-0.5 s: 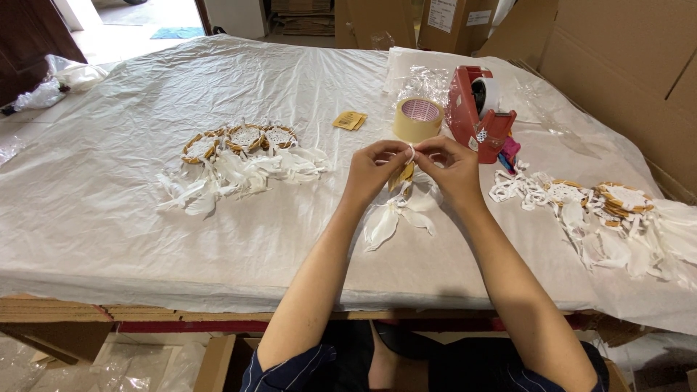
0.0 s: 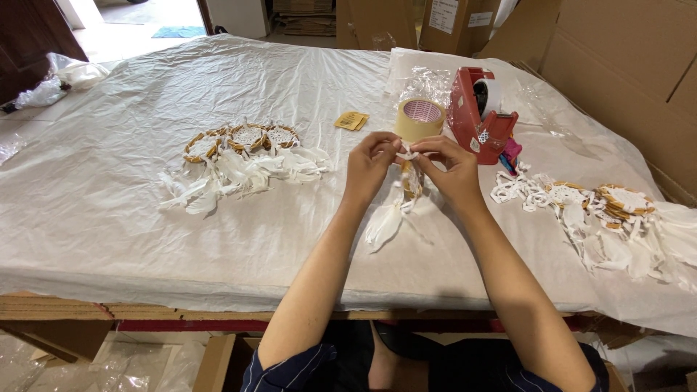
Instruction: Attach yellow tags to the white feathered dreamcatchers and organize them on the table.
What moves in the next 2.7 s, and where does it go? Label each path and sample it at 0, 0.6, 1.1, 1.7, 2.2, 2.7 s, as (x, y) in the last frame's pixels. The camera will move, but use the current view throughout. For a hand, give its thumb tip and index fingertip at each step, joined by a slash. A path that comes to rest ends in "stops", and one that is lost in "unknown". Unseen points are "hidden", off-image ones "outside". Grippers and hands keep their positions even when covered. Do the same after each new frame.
white feathered dreamcatcher: (404, 196) (406, 198) (406, 198) (416, 190) (417, 186) (412, 191)
left hand: (401, 143)/(401, 137) (400, 143)/(401, 138) (394, 135)/(394, 131) (419, 153)/(407, 138) (415, 167)/(409, 154) (413, 171)/(402, 163)
right hand: (410, 157)/(411, 148) (404, 159)/(406, 147) (400, 168)/(402, 159) (414, 153)/(415, 144) (417, 153)/(418, 145) (410, 159)/(415, 154)

